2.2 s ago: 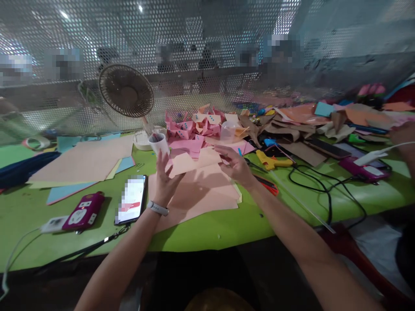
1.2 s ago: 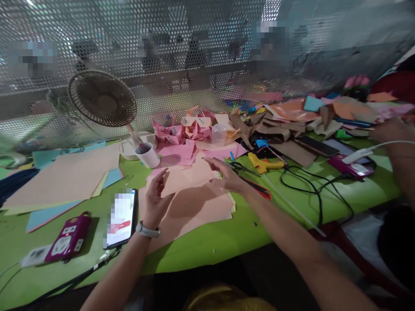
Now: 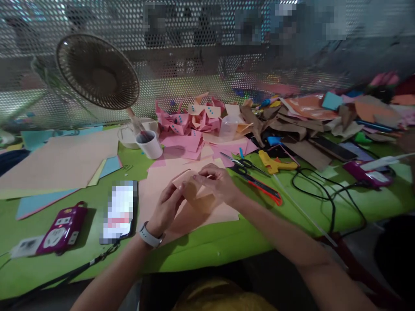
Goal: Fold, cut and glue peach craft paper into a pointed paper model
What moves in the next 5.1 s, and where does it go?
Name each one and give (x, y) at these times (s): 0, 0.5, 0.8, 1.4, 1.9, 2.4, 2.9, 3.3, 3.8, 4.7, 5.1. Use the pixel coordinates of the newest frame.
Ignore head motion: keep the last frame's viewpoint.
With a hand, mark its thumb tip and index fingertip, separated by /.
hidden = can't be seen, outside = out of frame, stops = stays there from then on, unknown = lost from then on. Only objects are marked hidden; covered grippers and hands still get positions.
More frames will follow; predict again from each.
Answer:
small folded peach paper piece: (196, 194) (200, 196) (203, 197) (206, 208) (199, 206) (206, 215) (215, 202) (207, 173) (194, 188) (193, 164) (191, 140)
left hand: (182, 183)/(188, 175) (190, 186)/(193, 186) (187, 185)/(189, 187) (193, 189)/(193, 194) (188, 186)/(188, 193) (191, 188)/(194, 194) (182, 182)/(188, 186) (197, 197)/(198, 192) (177, 192)/(180, 193) (167, 177)/(171, 173) (172, 182)/(177, 177)
right hand: (194, 178)/(196, 181) (195, 177)/(195, 177) (196, 176)/(198, 178) (191, 184)/(194, 184) (204, 172)/(208, 174) (194, 188)/(200, 188) (205, 175)/(211, 175) (219, 153)/(221, 157) (210, 180)/(212, 184) (208, 160)/(208, 165) (202, 138)/(200, 144)

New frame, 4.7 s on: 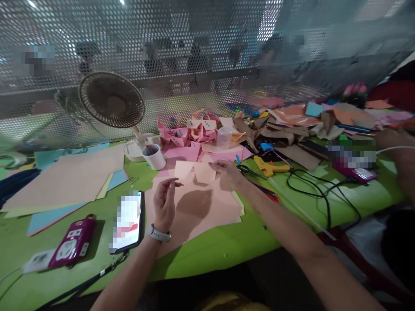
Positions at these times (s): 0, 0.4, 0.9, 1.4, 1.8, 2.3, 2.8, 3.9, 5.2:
small folded peach paper piece: (195, 172) (192, 150) (179, 156) stops
large peach paper sheet: (196, 206) (196, 206) (196, 206) (196, 206) (196, 206) (196, 206) (196, 198) (200, 193) (193, 192)
left hand: (172, 184)/(176, 180) (178, 187)/(182, 182) (186, 188)/(189, 186) (207, 209)/(203, 188) (213, 207)/(206, 186) (204, 201)/(202, 182) (216, 228)/(219, 209) (201, 211)/(204, 211) (184, 205)/(188, 202)
right hand: (208, 165)/(209, 171) (202, 147)/(200, 153) (195, 178)/(194, 175) (212, 213)/(207, 189) (216, 210)/(211, 187) (226, 222)/(216, 198) (227, 211)/(217, 195) unknown

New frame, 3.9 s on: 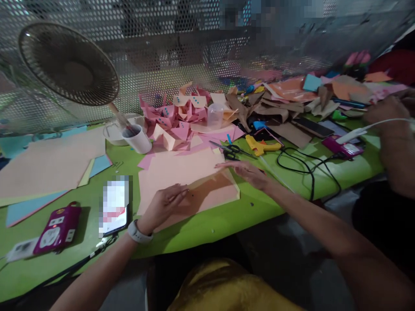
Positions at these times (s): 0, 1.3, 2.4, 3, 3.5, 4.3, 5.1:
left hand: (188, 193)/(192, 193) (171, 189)/(176, 186) (188, 208)/(192, 183) (186, 205)/(188, 179) (187, 207)/(190, 181) (185, 208)/(191, 181) (188, 212)/(191, 182)

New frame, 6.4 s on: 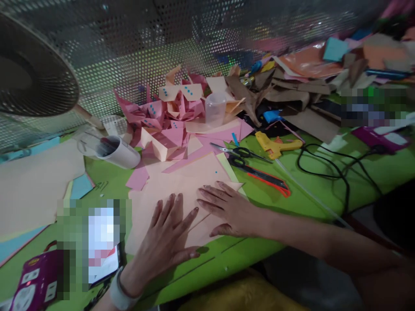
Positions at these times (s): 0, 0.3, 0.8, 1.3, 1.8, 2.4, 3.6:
large peach paper sheet: (185, 194) (185, 194) (189, 195) (189, 197) (187, 201) (186, 201) (178, 206)
left hand: (198, 256)/(198, 211) (197, 254)/(199, 212) (197, 255)/(199, 214) (196, 254)/(198, 214) (192, 258)/(188, 216) (218, 283)/(200, 220) (163, 272)/(164, 234)
right hand: (210, 238)/(197, 202) (218, 235)/(205, 198) (240, 222)/(234, 181) (212, 248)/(202, 205) (214, 250)/(202, 205) (214, 250)/(201, 206) (217, 202)/(205, 200)

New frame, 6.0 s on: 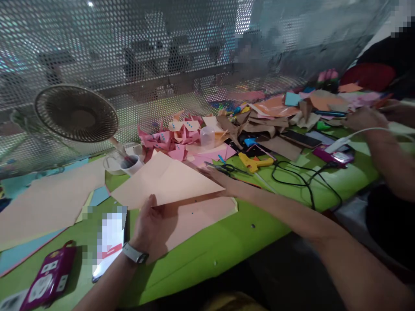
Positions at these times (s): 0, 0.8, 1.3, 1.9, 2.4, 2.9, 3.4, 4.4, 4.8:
large peach paper sheet: (165, 182) (166, 180) (157, 165) (172, 177) (190, 218) (194, 231) (197, 207) (179, 188) (177, 186)
left hand: (154, 194)/(157, 192) (155, 190)/(156, 188) (154, 192)/(154, 186) (143, 182)/(144, 181) (186, 167)/(184, 176) (208, 191)/(198, 199) (155, 186)/(151, 189) unknown
right hand: (213, 196)/(202, 173) (213, 177)/(207, 170) (199, 171)/(198, 166) (202, 172)/(203, 173) (216, 177)/(209, 151) (205, 185)/(218, 186) (223, 180)/(231, 181) (206, 184)/(210, 184) (205, 187)/(207, 185)

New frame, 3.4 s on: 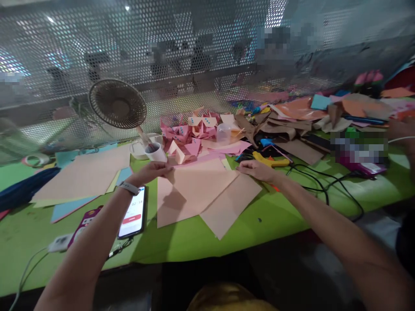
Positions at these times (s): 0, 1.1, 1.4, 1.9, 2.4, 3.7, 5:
large peach paper sheet: (207, 193) (193, 174) (192, 171) (195, 174) (194, 175) (200, 188) (205, 196)
right hand: (235, 172)/(243, 175) (219, 172)/(222, 175) (218, 175)/(219, 174) (220, 175)/(218, 171) (221, 180)/(218, 169) (179, 213)/(165, 188) (205, 174)/(201, 164)

